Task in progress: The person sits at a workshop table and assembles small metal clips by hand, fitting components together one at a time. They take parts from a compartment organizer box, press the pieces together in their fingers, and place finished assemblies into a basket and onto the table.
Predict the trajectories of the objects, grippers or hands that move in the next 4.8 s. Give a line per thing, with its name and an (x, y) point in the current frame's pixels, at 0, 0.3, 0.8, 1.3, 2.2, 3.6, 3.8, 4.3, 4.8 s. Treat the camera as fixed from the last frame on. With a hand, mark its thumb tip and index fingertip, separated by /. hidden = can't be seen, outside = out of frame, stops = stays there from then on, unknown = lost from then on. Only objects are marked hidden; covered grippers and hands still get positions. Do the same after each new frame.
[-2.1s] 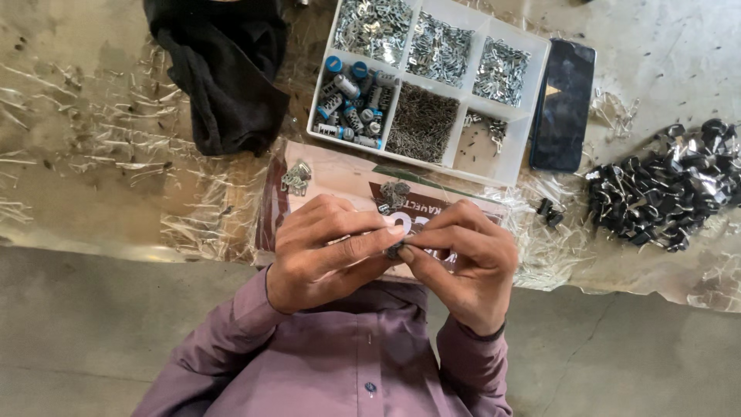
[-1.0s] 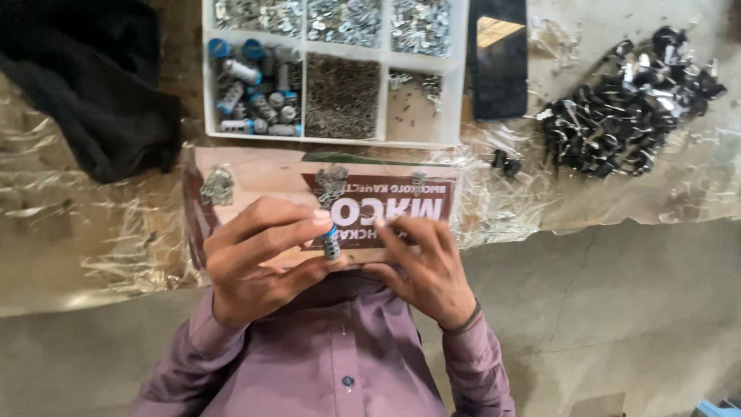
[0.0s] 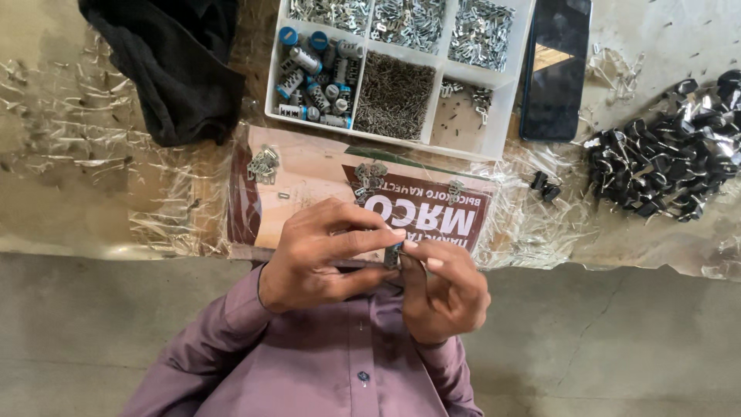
grey lock cylinder with blue cap: (393, 255) (390, 255) (369, 240) (366, 243) (396, 269) (276, 261) (343, 283) (358, 269) (364, 269)
left hand: (384, 277)/(395, 234) (378, 272)/(394, 234) (368, 260)/(369, 219) (363, 260)/(363, 219) (385, 287)/(398, 249) (292, 277)/(269, 240) (341, 295)/(341, 259) (355, 291)/(357, 248) (361, 287)/(364, 249)
right hand: (408, 254)/(438, 259) (414, 258)/(432, 247) (421, 237)/(436, 229) (400, 281)/(404, 248) (412, 263)/(418, 259) (336, 288)/(325, 266) (357, 305)/(363, 295) (397, 265)/(404, 257) (374, 269)/(382, 264)

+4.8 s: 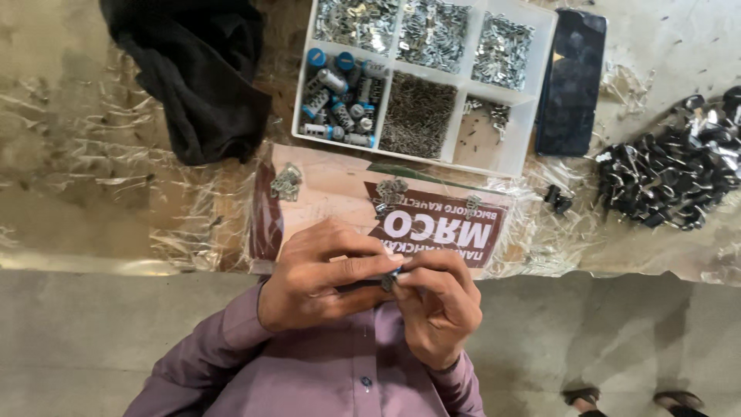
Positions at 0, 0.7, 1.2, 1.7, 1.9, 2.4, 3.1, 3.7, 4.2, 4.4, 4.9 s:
grey lock cylinder with blue cap: (390, 279) (383, 262) (383, 262) (383, 266) (394, 274) (408, 279) (406, 270) (361, 241) (388, 257) (397, 264) (397, 263)
left hand: (386, 296)/(393, 260) (384, 280)/(386, 242) (383, 280)/(385, 240) (384, 282)/(387, 244) (393, 292)/(399, 255) (401, 300)/(411, 262) (396, 287)/(407, 256) (363, 262)/(357, 221) (384, 276)/(390, 237) (393, 285)/(400, 245) (389, 281)/(398, 245)
right hand: (396, 277)/(405, 273) (418, 265)/(473, 225) (409, 277)/(465, 229) (419, 284)/(445, 254) (426, 287)/(435, 281) (430, 258)/(440, 249) (414, 278)/(420, 270) (387, 247)/(399, 213) (418, 287)/(425, 284) (433, 273)/(443, 258) (429, 267)/(432, 263)

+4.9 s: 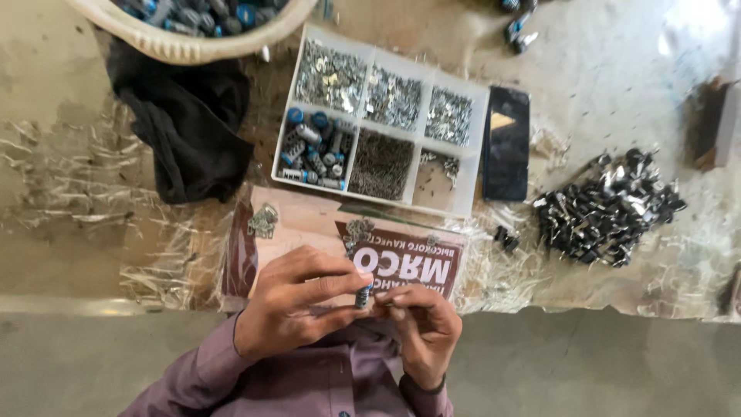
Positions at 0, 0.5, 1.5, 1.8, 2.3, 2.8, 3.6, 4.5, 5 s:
grey lock cylinder with blue cap: (362, 297) (367, 303) (350, 297) (347, 290) (353, 293) (363, 299) (368, 304) (363, 300) (338, 282)
left hand: (356, 315)/(364, 279) (357, 321)/(369, 285) (347, 318)/(351, 275) (344, 311)/(347, 270) (348, 311)/(354, 270) (353, 315)/(362, 277) (361, 324)/(372, 284) (356, 318)/(364, 279) (338, 302)/(335, 260)
right hand: (394, 303)/(396, 299) (387, 321)/(397, 313) (372, 285)/(377, 267) (377, 275)/(387, 256) (368, 316)/(374, 293) (385, 301)/(398, 303) (379, 306)/(388, 306) (373, 299)/(382, 283) (342, 299)/(370, 252)

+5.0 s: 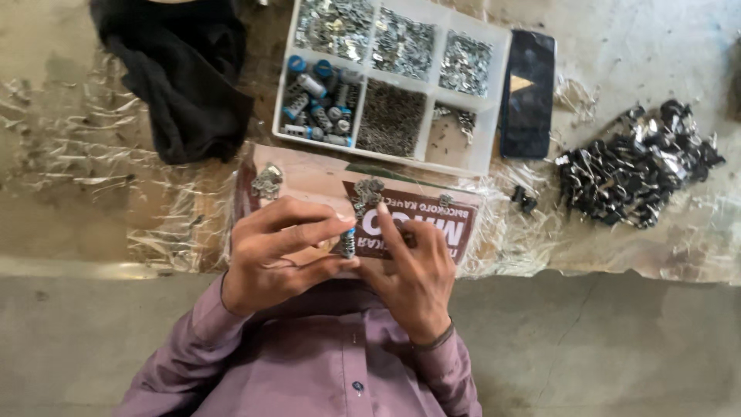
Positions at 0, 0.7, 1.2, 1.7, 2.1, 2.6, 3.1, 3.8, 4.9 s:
grey lock cylinder with blue cap: (348, 242) (361, 251) (391, 269) (389, 260) (389, 259) (392, 251) (397, 228) (404, 220) (447, 116)
pair of black-headed keys: (523, 198) (523, 198) (523, 198) (523, 198) (523, 198) (523, 198) (513, 231) (426, 220) (467, 142)
left hand: (348, 263)/(345, 220) (357, 270)/(361, 230) (382, 289)/(391, 247) (383, 283)/(391, 241) (381, 278)/(386, 240) (372, 262)/(386, 245) (387, 235)/(397, 215) (396, 239)/(403, 221) (325, 225)/(306, 198)
right hand: (353, 261)/(382, 213) (356, 274)/(374, 235) (396, 295)/(399, 284) (408, 269)/(417, 261) (397, 275)/(404, 261) (452, 242)/(460, 239) (515, 224)/(521, 217) (432, 233)/(439, 217) (465, 118)/(452, 106)

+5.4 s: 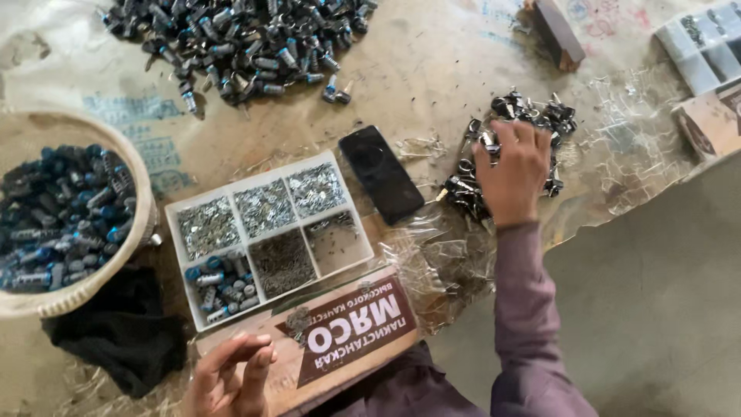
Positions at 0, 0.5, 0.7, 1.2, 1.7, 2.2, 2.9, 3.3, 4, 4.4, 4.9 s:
pair of black-headed keys: (491, 144) (424, 225) (368, 312) (433, 239) (427, 244) stops
grey lock cylinder with blue cap: hidden hidden hidden hidden (320, 285) (263, 254) (266, 253) (260, 257) (259, 258) (262, 261) (268, 265)
left hand: (264, 355)/(239, 338) (336, 327)/(315, 297) (362, 322)/(356, 295) (246, 272)/(243, 249) (313, 330)/(308, 305) (280, 262)/(246, 245) (278, 263)/(253, 239) (272, 267)/(247, 242) (269, 268)/(246, 245) (273, 270)/(247, 247) (280, 270)/(257, 249)
right hand: (477, 143)/(494, 125) (449, 222)/(445, 226) (372, 308)/(369, 292) (422, 237)/(426, 230) (344, 294)/(342, 272) (290, 245)/(288, 236) (288, 232)/(290, 229) (290, 248)/(283, 238) (286, 249)/(286, 249) (285, 250)/(289, 248) (292, 257)/(290, 252)

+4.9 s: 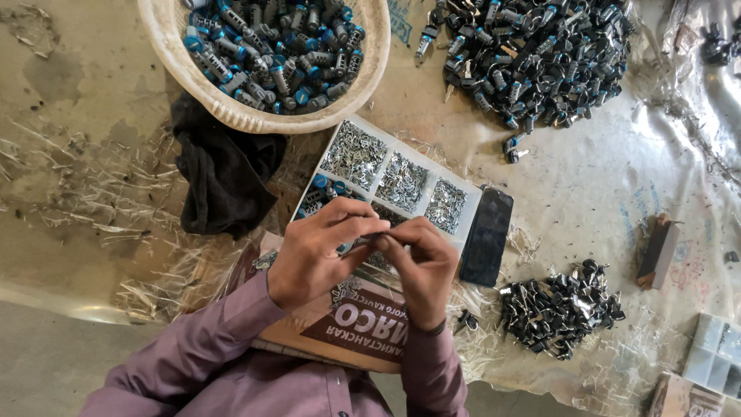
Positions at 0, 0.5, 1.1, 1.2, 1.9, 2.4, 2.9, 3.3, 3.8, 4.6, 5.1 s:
left hand: (374, 247)/(385, 221) (375, 249)/(383, 223) (368, 245)/(382, 220) (368, 245)/(384, 224) (364, 254)/(390, 236) (367, 254)/(382, 228) (371, 246)/(378, 216) (372, 247)/(383, 221) (372, 247)/(380, 219) (374, 247)/(385, 223) (376, 255)/(387, 226)
right hand: (381, 240)/(384, 236) (400, 239)/(398, 244) (383, 244)/(388, 233) (383, 247)/(386, 236) (384, 254)/(385, 244) (391, 246)/(401, 236) (391, 229)/(397, 225) (386, 241)/(385, 239) (403, 221)/(409, 222) (387, 238)/(387, 238) (389, 238)/(391, 238)

